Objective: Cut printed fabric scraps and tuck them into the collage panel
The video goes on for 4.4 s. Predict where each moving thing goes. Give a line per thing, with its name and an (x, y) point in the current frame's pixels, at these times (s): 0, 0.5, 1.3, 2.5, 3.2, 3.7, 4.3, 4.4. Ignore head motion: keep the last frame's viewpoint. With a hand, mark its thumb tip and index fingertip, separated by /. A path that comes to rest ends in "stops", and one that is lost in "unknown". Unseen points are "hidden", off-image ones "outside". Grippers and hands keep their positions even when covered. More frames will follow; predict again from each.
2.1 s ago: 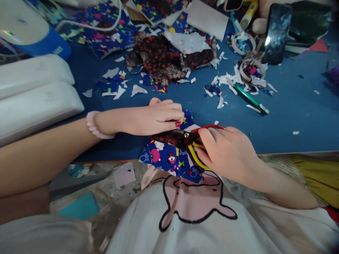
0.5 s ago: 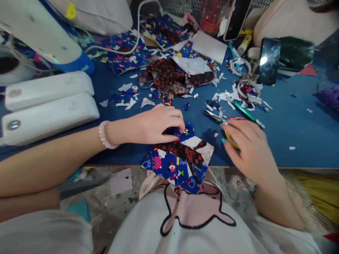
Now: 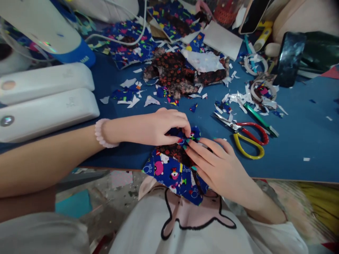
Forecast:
green craft knife: (261, 120) (261, 120) (260, 110) (208, 135) (206, 136) (207, 129) (212, 126) (208, 128)
blue printed fabric collage panel: (177, 163) (178, 162) (189, 157) (187, 155) stops
left hand: (182, 139)/(186, 139) (178, 138)/(187, 139) (179, 142)/(196, 131) (176, 146)/(192, 130) (176, 146)/(191, 130) (175, 147)/(192, 131) (176, 148)/(194, 123) (175, 148)/(193, 123)
right hand: (196, 163)/(185, 150) (204, 166)/(190, 159) (261, 116)/(261, 114) (231, 132)/(214, 132) (236, 134)/(217, 138) (229, 121)/(213, 126) (214, 125)/(207, 119) (208, 128)/(204, 121)

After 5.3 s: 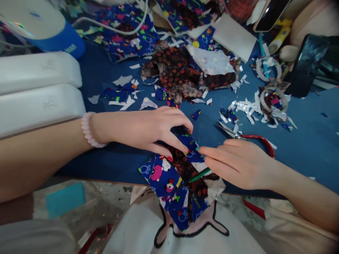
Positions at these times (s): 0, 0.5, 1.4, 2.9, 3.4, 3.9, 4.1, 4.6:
green craft knife: (204, 173) (208, 189) (209, 186) (221, 152) (224, 157) (221, 155) (219, 154) (223, 154)
right hand: (212, 161)/(208, 162) (215, 174)/(208, 174) (216, 167)/(212, 169) (222, 152)/(238, 159) (254, 163)/(246, 173) (247, 158)/(242, 167) (236, 154)/(238, 162) (230, 154)/(242, 162)

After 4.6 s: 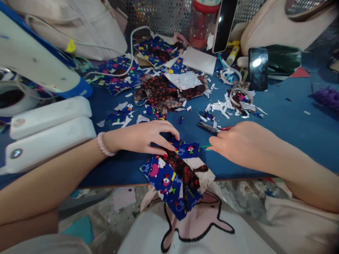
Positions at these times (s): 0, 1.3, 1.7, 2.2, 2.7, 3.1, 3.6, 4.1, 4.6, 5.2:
green craft knife: (208, 146) (200, 140) (200, 140) (195, 141) (200, 136) (204, 140) (201, 143) (200, 144) (199, 152) (199, 151)
blue printed fabric collage panel: (177, 173) (174, 170) (175, 169) (170, 168) (172, 169) (172, 171) (174, 167) (172, 168) (163, 168) (164, 161)
left hand: (168, 153)/(176, 154) (167, 147)/(175, 152) (171, 150)/(174, 146) (168, 144)/(178, 145) (176, 146)/(176, 146) (177, 147)/(178, 148) (173, 147)/(176, 151) (174, 152)/(178, 154) (172, 145)/(172, 148) (177, 150)/(177, 150)
right hand: (212, 145)/(223, 148) (199, 140)/(215, 144) (200, 139)/(216, 142) (201, 140)/(196, 134) (206, 134)/(203, 131) (209, 139)/(206, 136) (206, 142)/(204, 139) (207, 143)/(205, 141) (204, 152)/(202, 147) (204, 151)/(202, 146)

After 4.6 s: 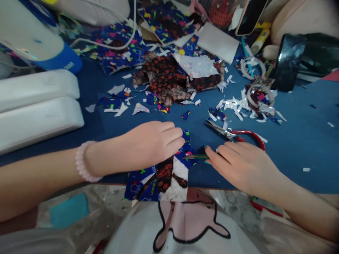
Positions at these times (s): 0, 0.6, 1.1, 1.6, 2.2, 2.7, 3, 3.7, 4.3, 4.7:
red and yellow handled scissors: (236, 138) (236, 138) (236, 138) (236, 138) (236, 138) (235, 137) (244, 144) (217, 146) (211, 148) (211, 148)
green craft knife: (204, 157) (204, 156) (202, 156) (200, 153) (261, 124) (267, 123) stops
blue printed fabric collage panel: (160, 169) (162, 165) (162, 159) (160, 164) stops
left hand: (174, 144)/(173, 146) (179, 154)/(179, 151) (176, 146)/(175, 150) (174, 145)/(173, 151) (173, 148)/(176, 149) (177, 144)/(180, 146) (179, 145)/(180, 147) (177, 145)/(178, 148) stops
right hand: (210, 158)/(208, 150) (210, 157)/(208, 150) (209, 158)/(207, 148) (205, 157)/(205, 149) (267, 133)/(264, 129) (241, 150)/(241, 145) (249, 151)/(249, 145) (223, 149)/(223, 144) (218, 152)/(217, 149) (217, 152)/(218, 150)

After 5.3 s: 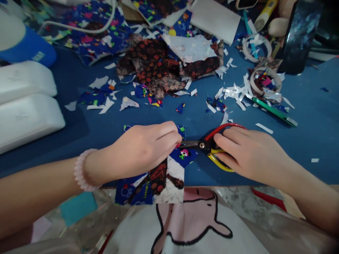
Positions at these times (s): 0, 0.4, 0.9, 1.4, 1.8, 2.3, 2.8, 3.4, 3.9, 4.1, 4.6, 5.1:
red and yellow handled scissors: (209, 146) (208, 146) (207, 146) (206, 146) (205, 146) (203, 147) (203, 147) (201, 148) (199, 147) (199, 147) (197, 147) (201, 148)
left hand: (174, 142)/(174, 145) (175, 142)/(174, 145) (175, 141)/(173, 145) (175, 140)/(172, 144) (175, 140)/(173, 143) (175, 140)/(173, 144) (176, 140)/(175, 143) (174, 138)/(175, 143) (175, 139)/(175, 144) (175, 139)/(174, 144) (173, 138)/(176, 142) (171, 135)/(174, 141)
right hand: (215, 148)/(217, 146) (214, 149)/(215, 145) (213, 149)/(216, 146) (214, 149)/(215, 145) (212, 150)/(213, 147) (209, 150)/(212, 146) (209, 150)/(213, 147) (207, 151)/(211, 148) (206, 151)/(209, 146) (205, 150)/(209, 147) (204, 151)/(207, 146) (210, 152)/(212, 150)

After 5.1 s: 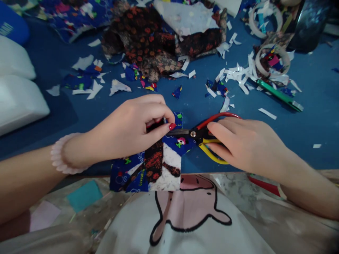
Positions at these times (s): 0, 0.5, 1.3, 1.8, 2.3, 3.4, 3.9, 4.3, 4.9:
red and yellow handled scissors: (200, 135) (193, 134) (190, 135) (217, 135) (214, 138) (248, 114) (245, 114) (251, 113) (251, 113)
blue printed fabric collage panel: (148, 152) (148, 152) (147, 154) (145, 153) (148, 150) (150, 146) (149, 144) (149, 142) (149, 141)
left hand: (168, 121)/(171, 128) (167, 120)/(170, 126) (169, 120)/(169, 126) (162, 113)/(177, 102) (170, 123)/(179, 110) (168, 117)/(178, 106) (156, 101)/(171, 94) (154, 98)/(170, 94) (161, 106)/(168, 102)
right hand: (209, 139)/(212, 137) (204, 136)/(203, 134) (201, 137)/(200, 135) (225, 141)/(229, 138) (224, 144)/(228, 143) (247, 124)/(248, 101) (246, 122)/(241, 104) (237, 130)/(226, 123) (189, 143)/(175, 133)

